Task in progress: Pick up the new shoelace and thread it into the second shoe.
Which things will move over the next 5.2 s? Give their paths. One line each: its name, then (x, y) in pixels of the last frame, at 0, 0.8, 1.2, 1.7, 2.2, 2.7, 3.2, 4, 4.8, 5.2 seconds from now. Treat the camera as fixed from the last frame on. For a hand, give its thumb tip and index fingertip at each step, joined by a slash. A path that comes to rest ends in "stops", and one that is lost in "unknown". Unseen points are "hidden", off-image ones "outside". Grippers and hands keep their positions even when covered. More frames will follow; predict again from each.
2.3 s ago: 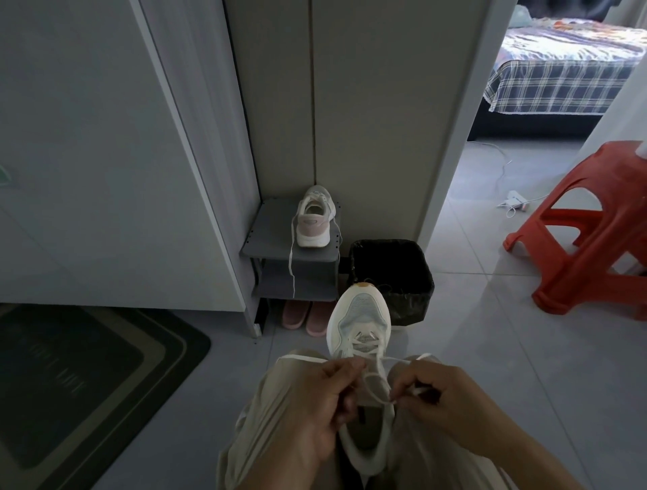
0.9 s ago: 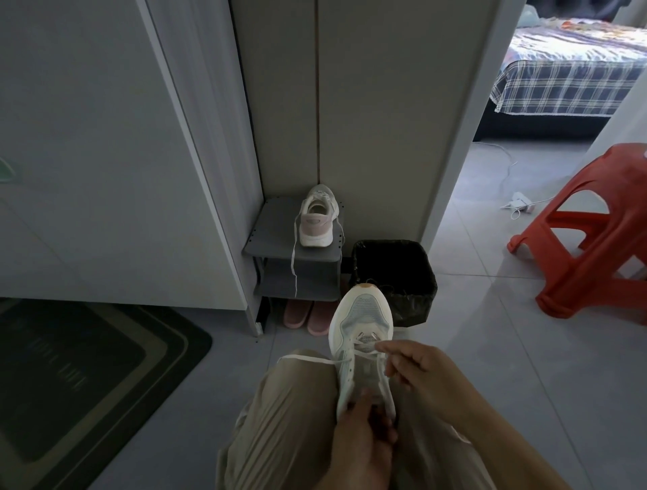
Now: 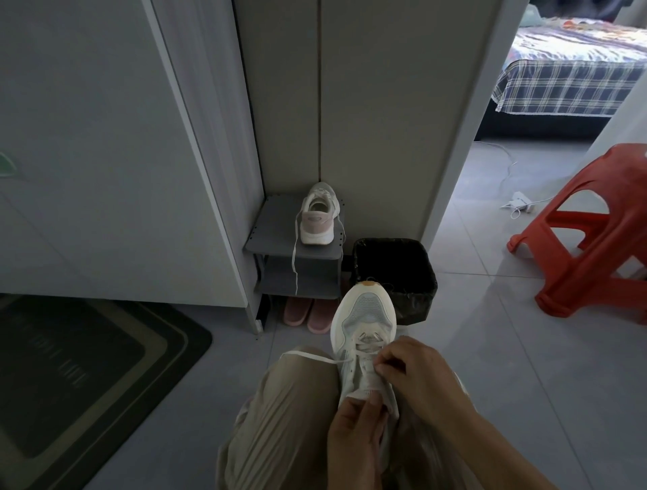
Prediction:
white shoelace: (364, 352) (363, 352) (366, 349) (369, 345) (343, 365) (368, 350) (353, 359) (359, 356) (343, 335) (349, 346)
left hand: (381, 399)/(392, 397) (379, 411)/(387, 387) (356, 349)/(360, 337) (358, 339)/(355, 337) (84, 422)/(90, 421) (360, 356)/(356, 352) (306, 367)/(305, 377) (345, 352)/(352, 356) (265, 155)/(281, 152) (288, 229)/(305, 225)
right hand: (372, 357)/(371, 358) (360, 377)/(361, 346) (369, 382)/(368, 368) (377, 387)/(378, 364) (402, 334)/(395, 328) (381, 347)/(383, 346) (365, 351)/(359, 348) (370, 350)/(373, 348) (345, 340)/(342, 344) (329, 447)/(332, 425)

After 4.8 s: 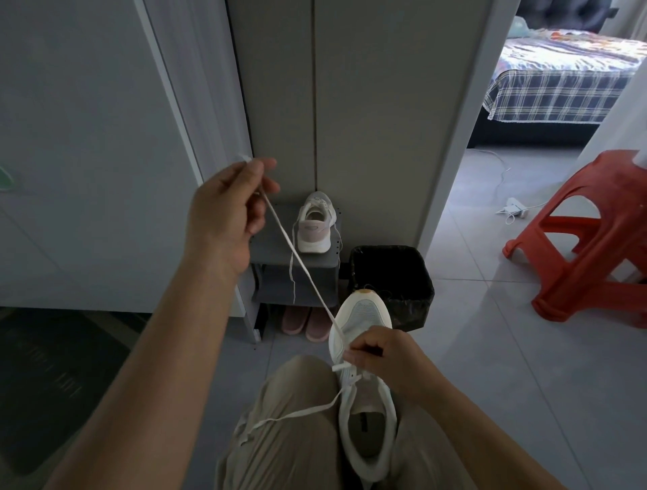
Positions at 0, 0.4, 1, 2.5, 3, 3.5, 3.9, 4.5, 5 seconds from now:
white shoelace: (340, 343) (345, 355) (348, 367) (357, 365) (361, 364) (369, 359) (365, 358) (363, 351) (367, 358)
left hand: (261, 169)/(276, 166) (285, 240)/(301, 236) (317, 382)/(329, 365) (347, 369)/(350, 367) (352, 376)/(354, 379) (365, 365)/(368, 369) (362, 368)/(371, 364) (380, 402)/(373, 363) (364, 390)/(359, 381)
right hand: (342, 349)/(339, 352) (328, 457)/(330, 435) (357, 395)/(353, 392) (360, 398)/(359, 380) (360, 400)/(357, 383) (362, 397)/(359, 385) (371, 411)/(366, 437) (365, 359)/(361, 347) (378, 383)/(379, 375)

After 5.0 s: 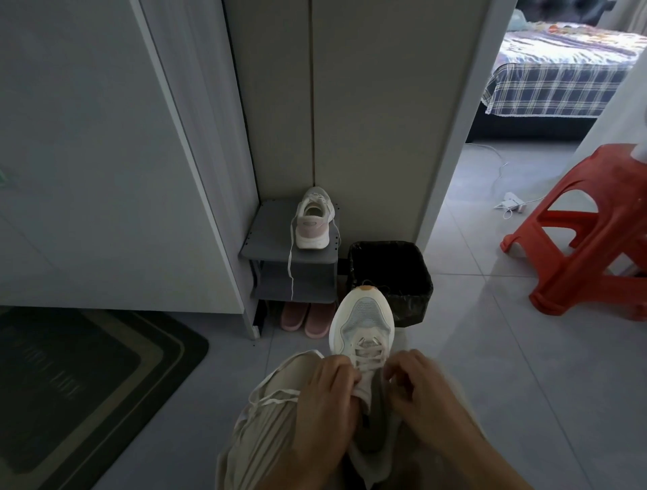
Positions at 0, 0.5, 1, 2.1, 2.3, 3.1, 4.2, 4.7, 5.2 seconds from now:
left hand: (365, 386)/(360, 377) (366, 386)/(364, 383) (369, 391)/(368, 372) (266, 381)/(268, 386) (263, 385)/(263, 389) (378, 406)/(362, 385) (359, 334)/(358, 337) (247, 345)/(252, 346) (355, 319)/(362, 321)
right hand: (379, 379)/(381, 371) (363, 384)/(375, 378) (368, 361)/(369, 362) (443, 366)/(441, 375) (511, 364)/(509, 365) (402, 364)/(406, 376) (345, 349)/(339, 330) (401, 342)/(397, 340) (346, 322)/(341, 310)

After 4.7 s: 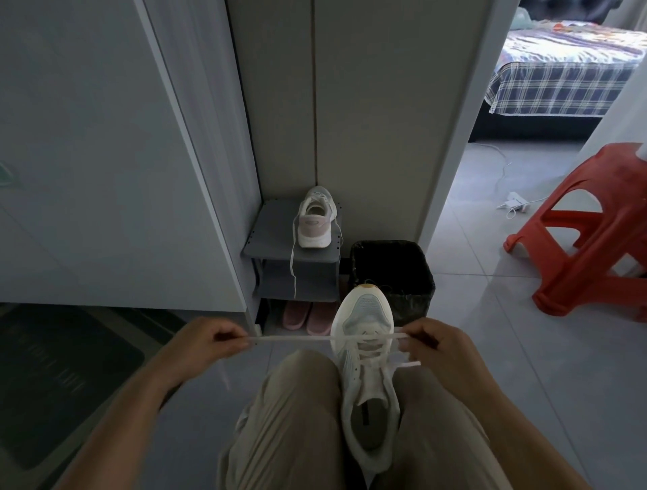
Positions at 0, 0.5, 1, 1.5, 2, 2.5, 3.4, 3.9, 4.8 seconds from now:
white sneaker: (366, 378) (366, 378) (366, 378) (365, 353) (358, 372) (357, 372) (358, 368) (358, 369) (368, 374)
white shoelace: (366, 346) (360, 352) (376, 363) (393, 364) (366, 342) (363, 342) (364, 343) (364, 342) (356, 360)
left hand: (249, 342)/(253, 343) (355, 317)/(363, 318) (380, 342)/(378, 328) (388, 387)/(401, 386) (364, 377)/(348, 364) (346, 361)/(356, 350) (353, 372)/(360, 360) (356, 372)/(355, 356) unknown
right hand: (401, 340)/(397, 338) (346, 319)/(341, 307) (369, 326)/(368, 322) (408, 314)/(404, 315) (356, 357)/(354, 351) (356, 389)/(362, 381) (357, 375)/(356, 376) (357, 365)/(352, 372) (385, 353)/(392, 366)

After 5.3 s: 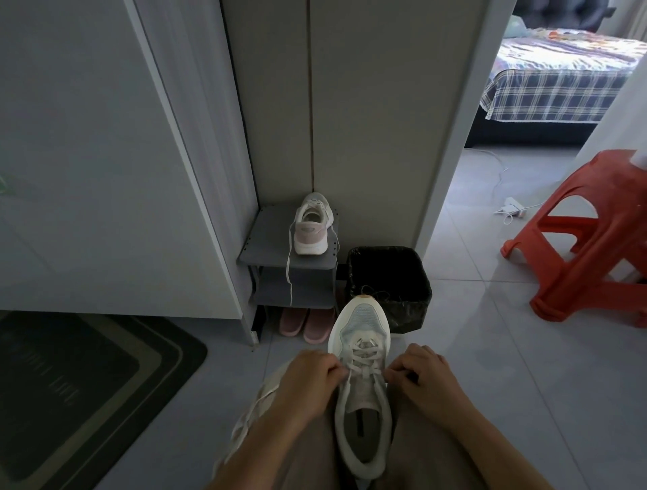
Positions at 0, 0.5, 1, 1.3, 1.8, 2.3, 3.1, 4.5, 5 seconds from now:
white shoelace: (364, 362) (362, 363) (363, 362) (365, 363) (364, 361) (363, 363) (384, 346) (367, 362) (362, 356)
left hand: (346, 359)/(343, 367) (328, 371)/(326, 373) (316, 383)/(316, 388) (333, 376)/(333, 380) (341, 366)/(339, 373) (334, 383)/(333, 387) (385, 340)/(384, 344) (371, 349)/(378, 346) (366, 366)/(368, 365)
right hand: (381, 370)/(385, 379) (395, 366)/(397, 374) (407, 364)/(407, 376) (405, 367)/(409, 380) (406, 366)/(409, 379) (409, 367)/(409, 376) (396, 336)/(397, 345) (362, 340)/(370, 347) (374, 369)/(376, 375)

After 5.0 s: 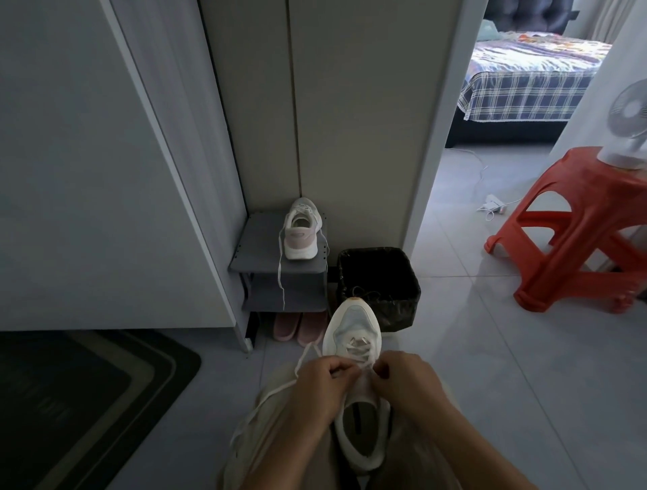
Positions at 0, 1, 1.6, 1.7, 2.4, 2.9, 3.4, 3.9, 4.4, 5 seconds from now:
left hand: (360, 364)/(363, 364) (368, 363)/(370, 361) (279, 340)/(282, 325) (278, 351)/(281, 338) (337, 361)/(333, 370) (339, 363)/(333, 375) (347, 358)/(348, 353) (377, 368)/(373, 368) (370, 363)/(365, 360) (370, 364)/(368, 366)
right hand: (368, 367)/(371, 372) (375, 373)/(372, 376) (512, 358)/(507, 362) (575, 379)/(577, 390) (403, 362)/(404, 374) (422, 362)/(419, 352) (373, 359)/(370, 360) (372, 361)/(370, 350) (369, 361)/(369, 356) (371, 366)/(371, 362)

